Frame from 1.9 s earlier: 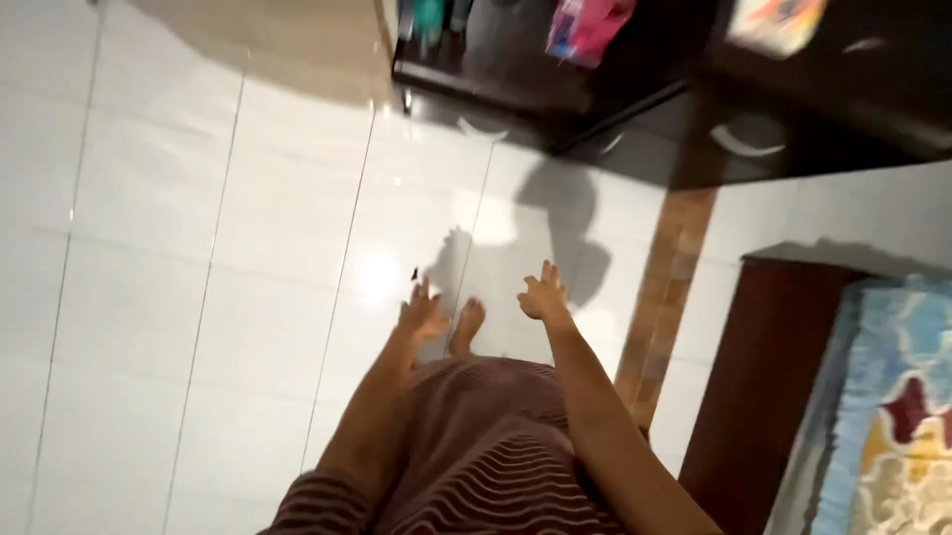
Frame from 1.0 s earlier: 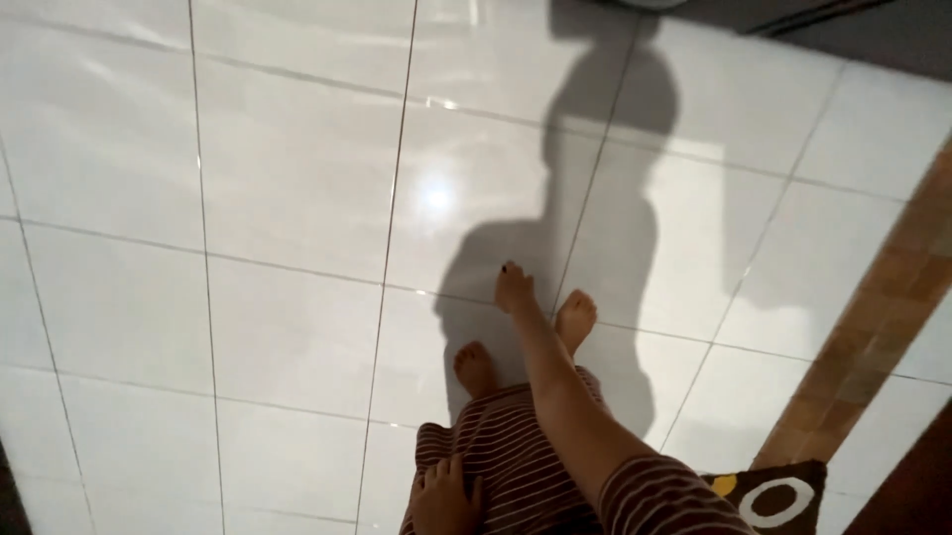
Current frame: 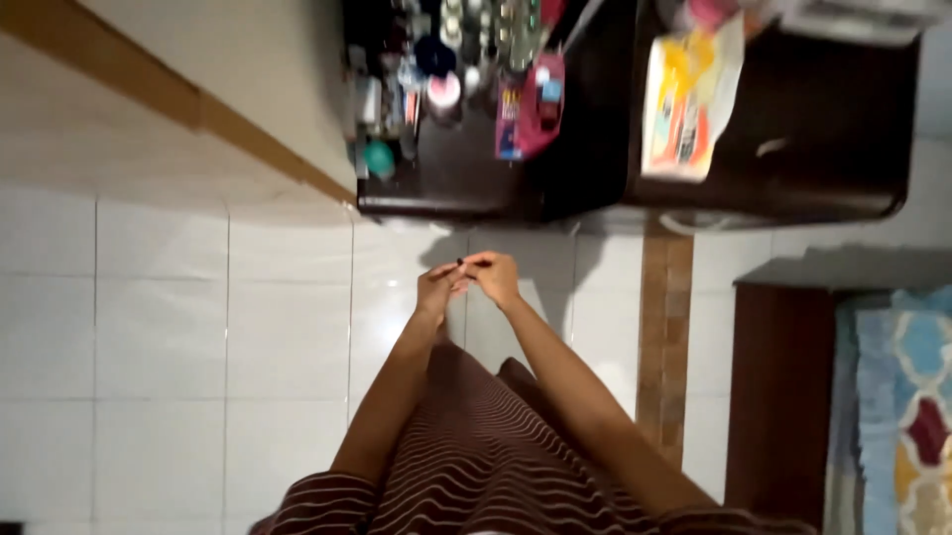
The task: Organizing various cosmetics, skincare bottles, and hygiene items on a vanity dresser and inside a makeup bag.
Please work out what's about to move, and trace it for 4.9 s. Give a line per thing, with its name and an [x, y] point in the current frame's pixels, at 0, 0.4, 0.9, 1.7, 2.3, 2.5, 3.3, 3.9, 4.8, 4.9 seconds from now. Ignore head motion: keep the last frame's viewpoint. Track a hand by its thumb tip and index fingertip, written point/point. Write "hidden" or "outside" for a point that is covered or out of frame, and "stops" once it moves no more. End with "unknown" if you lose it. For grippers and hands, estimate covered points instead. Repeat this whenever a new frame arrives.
small black hair clip: [460, 263] [473, 184] [434, 122] hidden hidden hidden hidden hidden hidden hidden
yellow Montiss tissue pack: [689, 101] [689, 101] [689, 101] [689, 101] [689, 101] [689, 101] [410, 105] [392, 142] [501, 148] [510, 145]
pink makeup bag: [543, 104] [543, 104] [543, 104] [543, 104] [543, 104] [543, 104] [513, 95] [467, 119] [453, 81] [453, 81]
left hand: [464, 264]/[463, 262] [455, 174]/[455, 174] [422, 141]/[420, 139] [393, 146]/[389, 140] [574, 88]/[571, 81] [627, 100]/[617, 88] [380, 106]/[390, 104] [357, 137]/[367, 135] [473, 121]/[474, 114] [482, 117]/[471, 104]
right hand: [465, 261]/[465, 256] [482, 179]/[480, 167] [441, 144]/[439, 148] [400, 83]/[413, 79] outside [716, 95]/[732, 88] [493, 111]/[528, 105] [469, 122]/[471, 127] [502, 151]/[512, 144] [509, 151]/[523, 144]

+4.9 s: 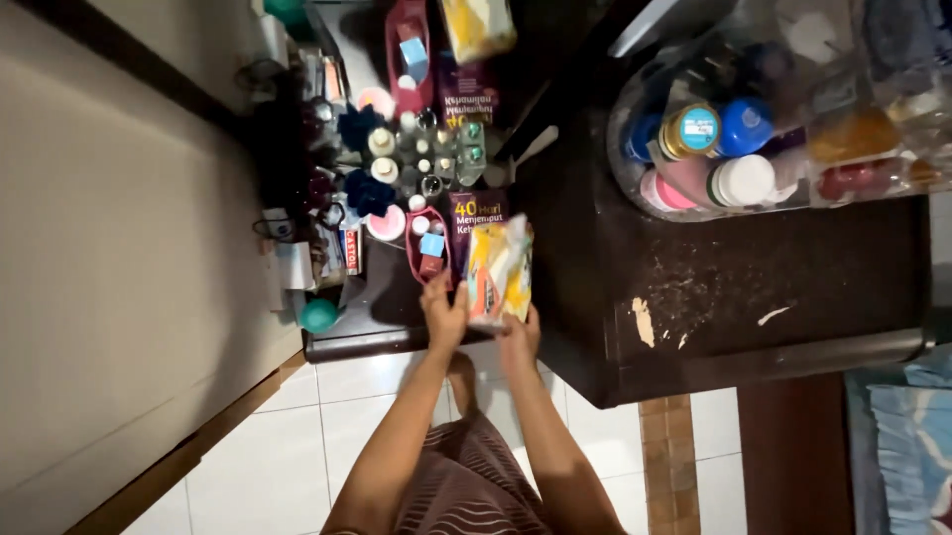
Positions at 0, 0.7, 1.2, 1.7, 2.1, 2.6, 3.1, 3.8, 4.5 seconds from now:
yellow Montiss tissue pack: [500, 272] [485, 235] stops
pink makeup bag: [428, 247] [441, 233] [464, 247] [449, 251] [450, 252] [424, 247] stops
bottle with round teal cap: [317, 315] [317, 315] [317, 315] [317, 315] [317, 315] [317, 315] [317, 315] [317, 315] [336, 308]
left hand: [468, 285]/[452, 267] [438, 250]/[426, 232] [441, 246]/[439, 228] [433, 247]/[427, 231] [430, 245]/[426, 223] [415, 372]/[395, 354] [349, 429]/[331, 409] [313, 358]/[284, 337] [350, 322]/[324, 296]
right hand: [503, 310]/[517, 292] [448, 248]/[457, 235] [515, 262]/[503, 265] [473, 244]/[474, 251] [470, 247]/[471, 243] [378, 313]/[378, 297] [356, 278]/[357, 276] [374, 247]/[369, 239] [381, 250]/[381, 244]

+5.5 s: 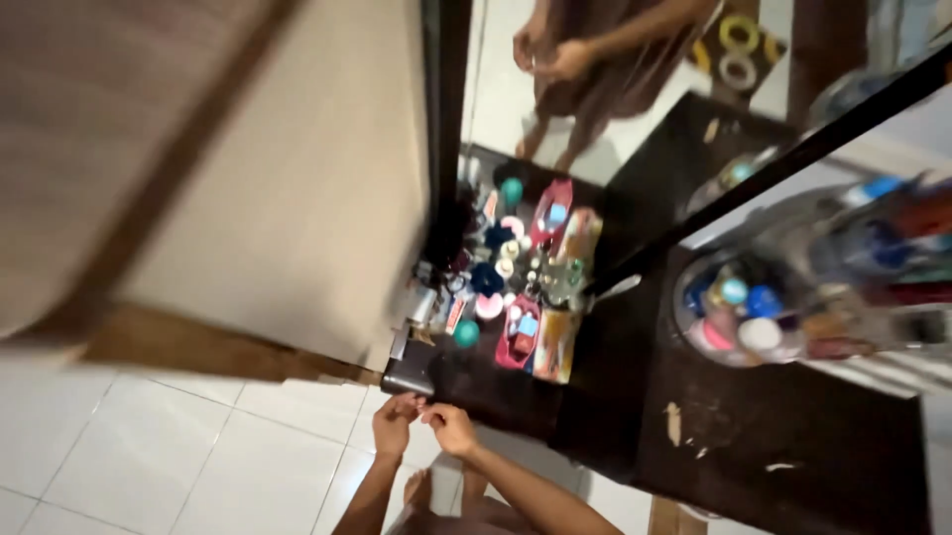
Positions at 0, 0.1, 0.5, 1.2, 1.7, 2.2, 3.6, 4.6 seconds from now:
thin white cotton swab: [421, 407] [411, 411] [314, 437] [66, 429] hidden hidden hidden hidden
clear rotating cosmetics organizer: [766, 297] [766, 297] [766, 297] [766, 297] [766, 297] [766, 297] [766, 297] [831, 242]
left hand: [412, 393]/[417, 387] [393, 408]/[401, 387] [292, 450]/[299, 450] [21, 504]/[29, 489] [3, 404]/[13, 395] [129, 324]/[123, 312] [334, 517]/[321, 508] [769, 323]/[745, 279]
right hand: [430, 416]/[423, 415] [422, 411]/[417, 411] [325, 420]/[325, 416] [76, 383]/[68, 385] [42, 319]/[42, 319] [177, 245]/[179, 244] outside [832, 391]/[813, 382]

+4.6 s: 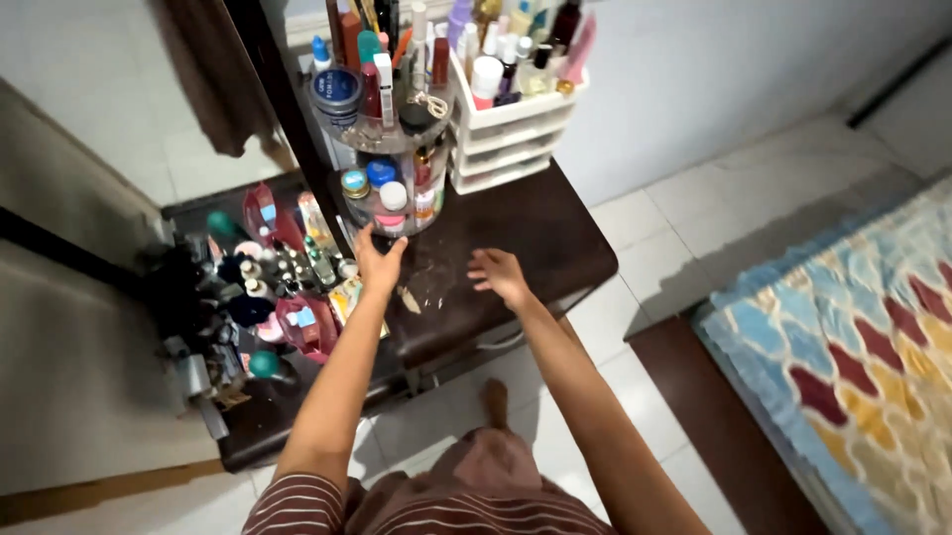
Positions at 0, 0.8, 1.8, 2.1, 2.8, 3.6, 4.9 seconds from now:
clear rotating cosmetics organizer: [387, 156] [385, 152] [385, 143] [385, 143] [385, 143] [395, 129] [399, 142]
white tissue sheet: hidden hidden hidden hidden [435, 212] [421, 125] [424, 123]
left hand: [404, 237]/[368, 217] [390, 237]/[375, 233] [377, 309]/[370, 301] [344, 298]/[344, 303] [425, 234]/[427, 223] [440, 150]/[337, 130] [431, 163]/[337, 134]
right hand: [478, 250]/[473, 250] [433, 214]/[436, 230] [389, 293]/[394, 292] [362, 302]/[364, 295] [436, 200]/[432, 174] [435, 108]/[422, 91] [427, 137]/[411, 119]

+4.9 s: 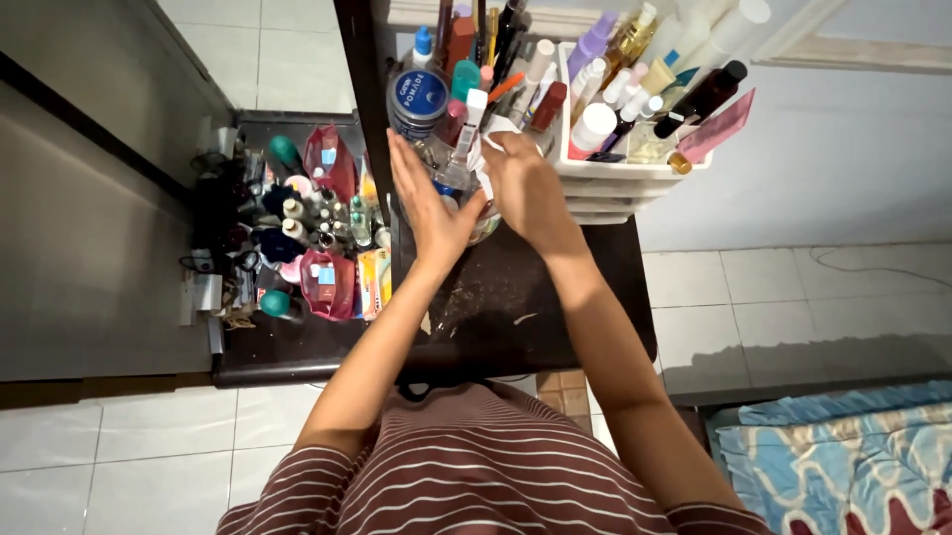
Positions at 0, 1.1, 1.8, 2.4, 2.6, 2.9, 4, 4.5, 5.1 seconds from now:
white tissue sheet: [489, 153] [518, 145] [540, 147] [437, 106] [447, 122] [456, 164] [557, 143] [546, 161] [558, 153]
left hand: [484, 190]/[396, 135] [491, 190]/[396, 136] [485, 204]/[403, 157] [456, 193]/[389, 138] [465, 190]/[390, 146] [467, 192]/[391, 148] [480, 192]/[389, 145] [480, 190]/[390, 139] [479, 202]/[396, 149]
right hand: [487, 169]/[478, 144] [537, 148]/[521, 138] [545, 168]/[534, 144] [424, 142]/[425, 106] [437, 163]/[433, 134] [457, 196]/[444, 175] [533, 121]/[546, 105] [553, 156]/[540, 135] [559, 153]/[548, 135]

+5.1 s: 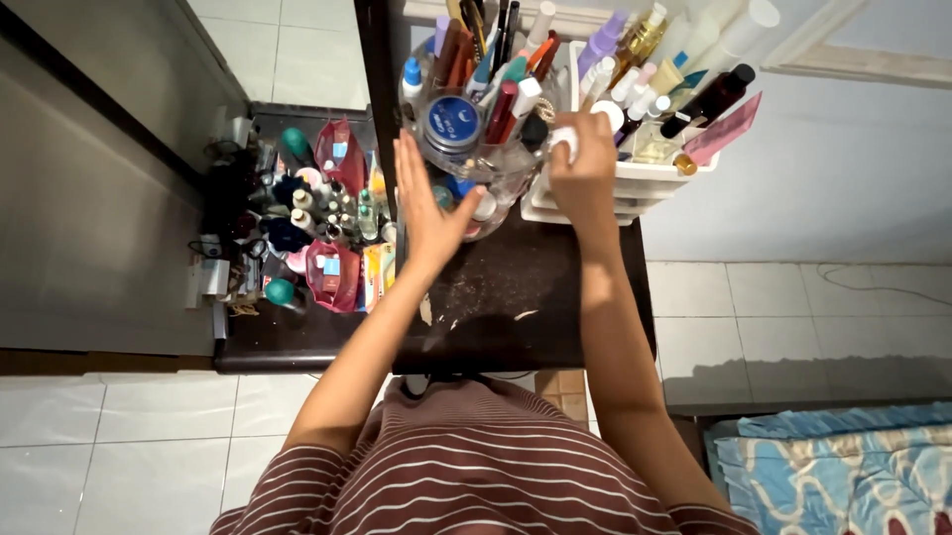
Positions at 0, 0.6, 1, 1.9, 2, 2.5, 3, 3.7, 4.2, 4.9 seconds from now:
white tissue sheet: [564, 143] [562, 146] [537, 103] [464, 150] [464, 153] [494, 165] [500, 140] [510, 155] [524, 183] [501, 176]
left hand: [484, 189]/[405, 133] [440, 162]/[382, 117] [465, 173]/[406, 119] [492, 212]/[438, 162] [494, 211]/[438, 163] [497, 226]/[450, 164] [497, 225]/[457, 168] [499, 230]/[459, 168] [466, 215]/[416, 162] [460, 211]/[411, 157]
right hand: [565, 142]/[555, 124] [566, 160]/[578, 139] [536, 120]/[526, 104] [456, 175]/[455, 138] [462, 177]/[456, 145] [481, 190]/[473, 163] [514, 145]/[513, 131] [496, 174]/[492, 156] [539, 190]/[539, 176] [512, 188]/[505, 172]

